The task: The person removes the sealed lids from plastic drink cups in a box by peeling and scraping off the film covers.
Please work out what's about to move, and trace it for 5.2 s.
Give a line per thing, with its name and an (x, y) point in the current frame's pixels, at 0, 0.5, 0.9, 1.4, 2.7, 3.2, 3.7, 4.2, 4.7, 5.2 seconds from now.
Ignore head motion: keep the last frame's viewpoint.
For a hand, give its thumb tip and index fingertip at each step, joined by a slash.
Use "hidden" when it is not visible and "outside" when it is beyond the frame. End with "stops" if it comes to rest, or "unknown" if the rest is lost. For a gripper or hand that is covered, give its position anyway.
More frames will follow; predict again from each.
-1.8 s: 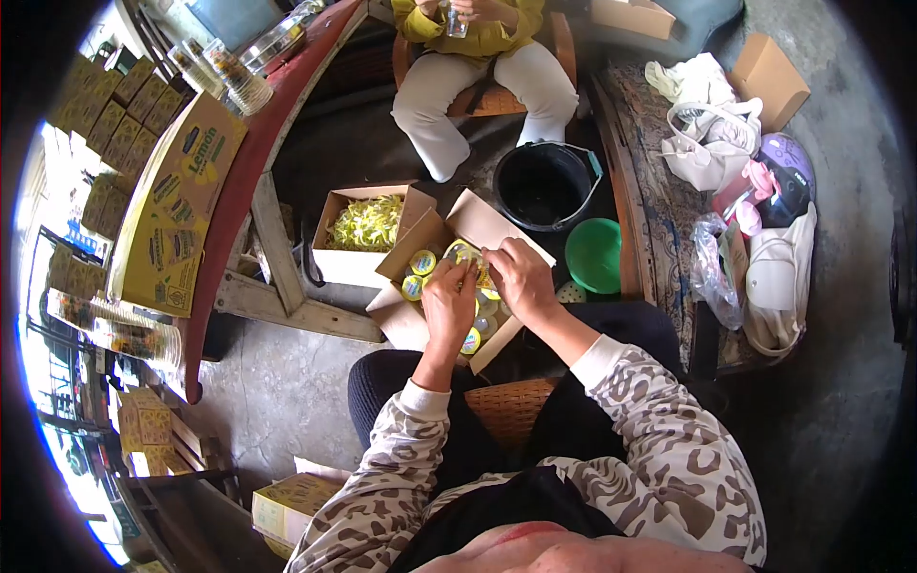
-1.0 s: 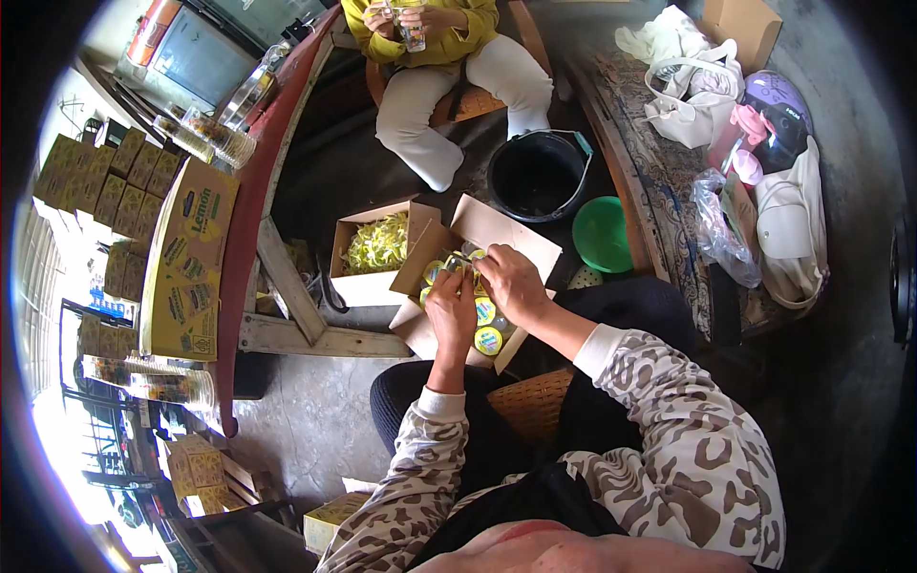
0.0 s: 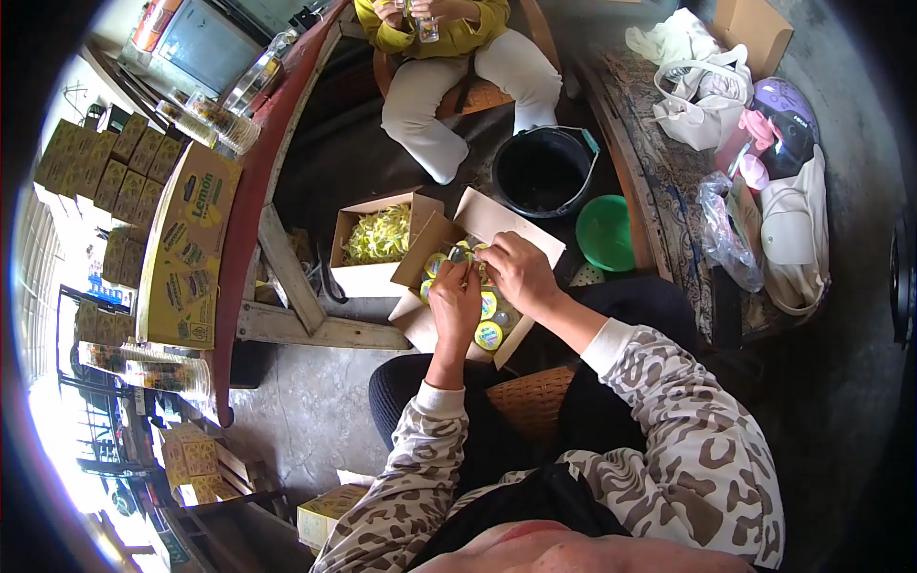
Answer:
clear plastic cup with yellow rim: (467, 262) (475, 259) (467, 260) (475, 260) (482, 265) (470, 263) (485, 266) stops
flat metal cutter blade: (460, 254) (466, 254) (471, 254) (477, 254) hidden (471, 235) (483, 251) (487, 252) (552, 182) (678, 171)
right hand: (489, 265)/(483, 255) (493, 252)/(491, 245) (491, 256)/(486, 248) (494, 258)/(487, 249) (493, 248)/(489, 241) (496, 247)/(489, 240) (494, 249)/(490, 245) (495, 249)/(491, 245) (570, 199)/(570, 186) (674, 182)/(681, 174)

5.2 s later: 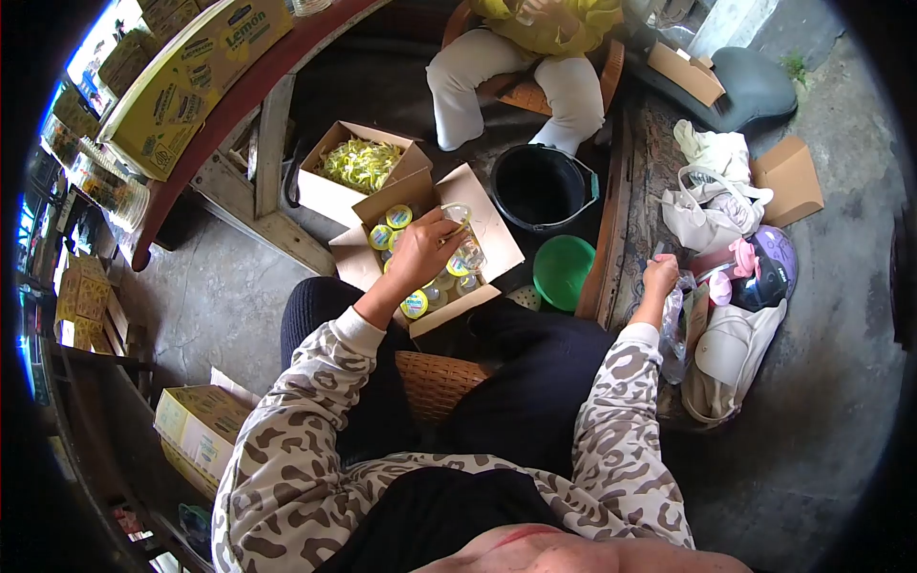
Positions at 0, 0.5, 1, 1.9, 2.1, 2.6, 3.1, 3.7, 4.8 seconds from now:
clear plastic cup with yellow rim: (463, 235) (451, 222) (444, 205) (455, 209) (455, 205) (454, 205) (455, 211) (459, 212) (454, 221)
flat metal cutter blade: (658, 252) (655, 257) (534, 181) (478, 213) (461, 227) (474, 216) (491, 200) (484, 206) (473, 214)
left hand: (464, 236)/(455, 230) (455, 228)/(447, 222) (454, 220)/(438, 189) (459, 226)/(451, 179) (460, 223)/(453, 176) (458, 223)/(450, 181) (462, 230)/(450, 186) (464, 232)/(455, 186) (460, 242)/(450, 202)
right hand: (650, 259)/(659, 256) (650, 269)/(658, 264) (533, 202)/(545, 188) (467, 232)/(478, 233) (469, 227)/(477, 229) (474, 230)/(477, 230) (491, 216)/(494, 215) (482, 219)/(484, 221) (473, 225)/(476, 230)

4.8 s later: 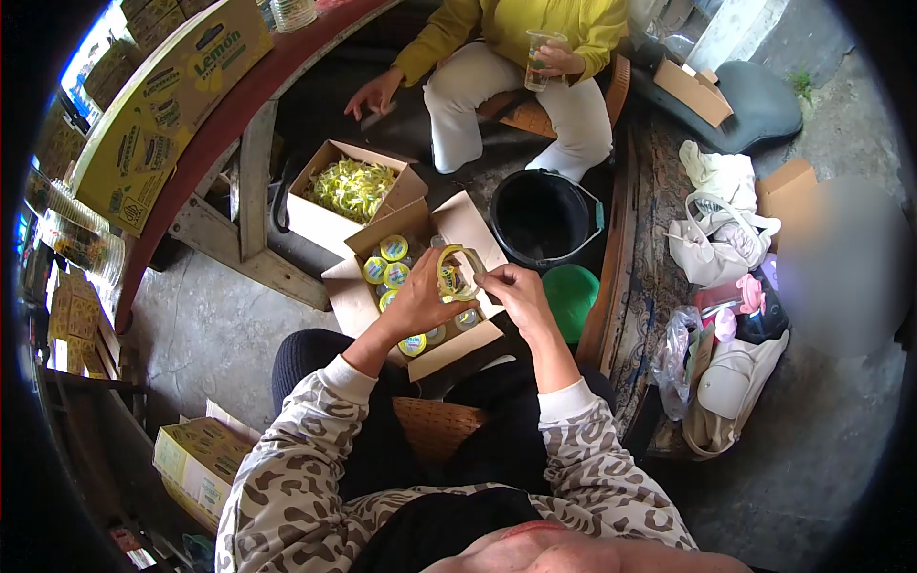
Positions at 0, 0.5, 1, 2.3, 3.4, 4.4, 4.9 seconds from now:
flat metal cutter blade: (477, 265) (483, 257) (485, 253) (485, 265) (482, 247) (490, 256) (482, 253)
left hand: (465, 299)/(453, 254) (467, 302)/(457, 259) (467, 299)/(454, 258) (453, 295)/(450, 257) (437, 272)/(442, 248) (465, 300)/(454, 239) (466, 295)/(462, 276)
right hand: (478, 279)/(481, 281) (483, 271)/(487, 273) (486, 269)/(494, 272) (480, 266)/(486, 263) stops

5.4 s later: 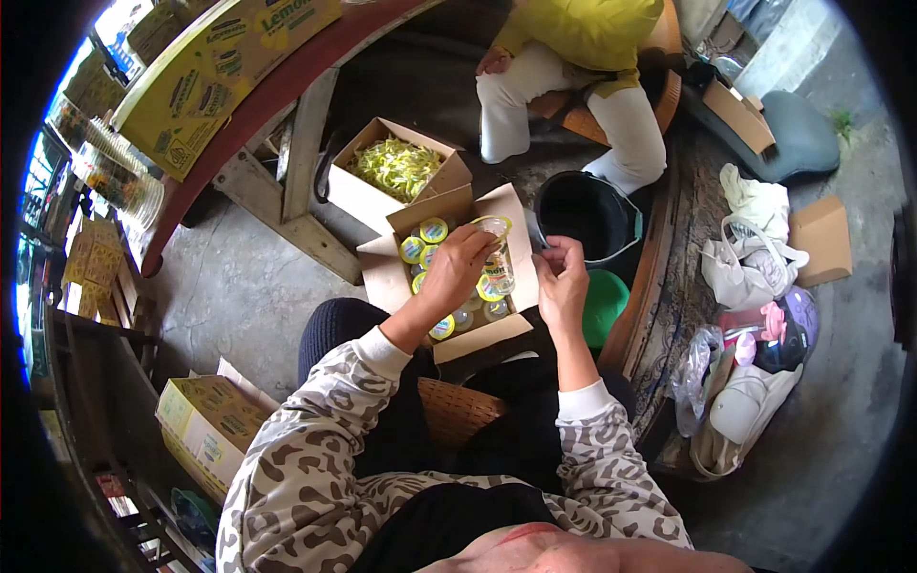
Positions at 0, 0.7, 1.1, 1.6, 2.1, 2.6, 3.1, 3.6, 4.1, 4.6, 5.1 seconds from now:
clear plastic cup with yellow rim: (494, 254) (493, 256) (492, 259) (494, 277) (496, 285) (504, 259) (507, 270) (498, 269) (506, 271) (490, 258) (483, 255)
flat metal cutter blade: (540, 233) (509, 248) (508, 253) (522, 257) (536, 249) (535, 254) (539, 249) (518, 245) (526, 244) (529, 248) (511, 257)
left hand: (492, 249)/(492, 238) (492, 252)/(492, 243) (495, 257)/(494, 252) (491, 267)/(496, 258) (488, 265)/(491, 254) (498, 275)/(503, 266) (500, 278)/(507, 269) (496, 271)/(494, 260) (501, 276)/(505, 261) (493, 261)/(487, 250) (492, 268)/(482, 238)
right hand: (539, 256)/(549, 241) (523, 261)/(519, 246) (516, 266)/(517, 248) (530, 272)/(531, 265) (534, 267)/(539, 255) (538, 253)/(532, 256) (541, 255)/(544, 257) (511, 265)/(514, 260) (522, 261)/(529, 261) (522, 262)/(526, 263) (505, 273)/(510, 270)

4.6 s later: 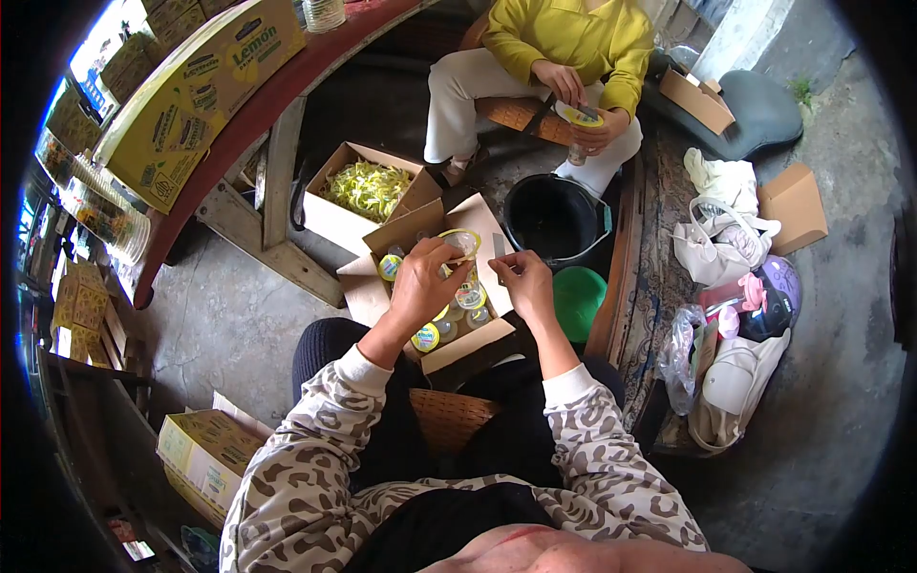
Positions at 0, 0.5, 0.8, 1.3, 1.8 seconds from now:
clear plastic cup with yellow rim: (463, 262) (455, 260) (447, 248) (441, 250) (446, 257)
flat metal cutter blade: (500, 251) (484, 261) (486, 279) (473, 290) (485, 291)
left hand: (466, 265)/(459, 255) (465, 271)/(453, 244) (462, 265)/(428, 204) (457, 276)/(432, 218) (459, 282)/(438, 224)
right hand: (494, 264)/(499, 265) (480, 276)/(484, 274) (483, 282)/(480, 276) (465, 296)/(470, 287) (471, 290)/(474, 290)

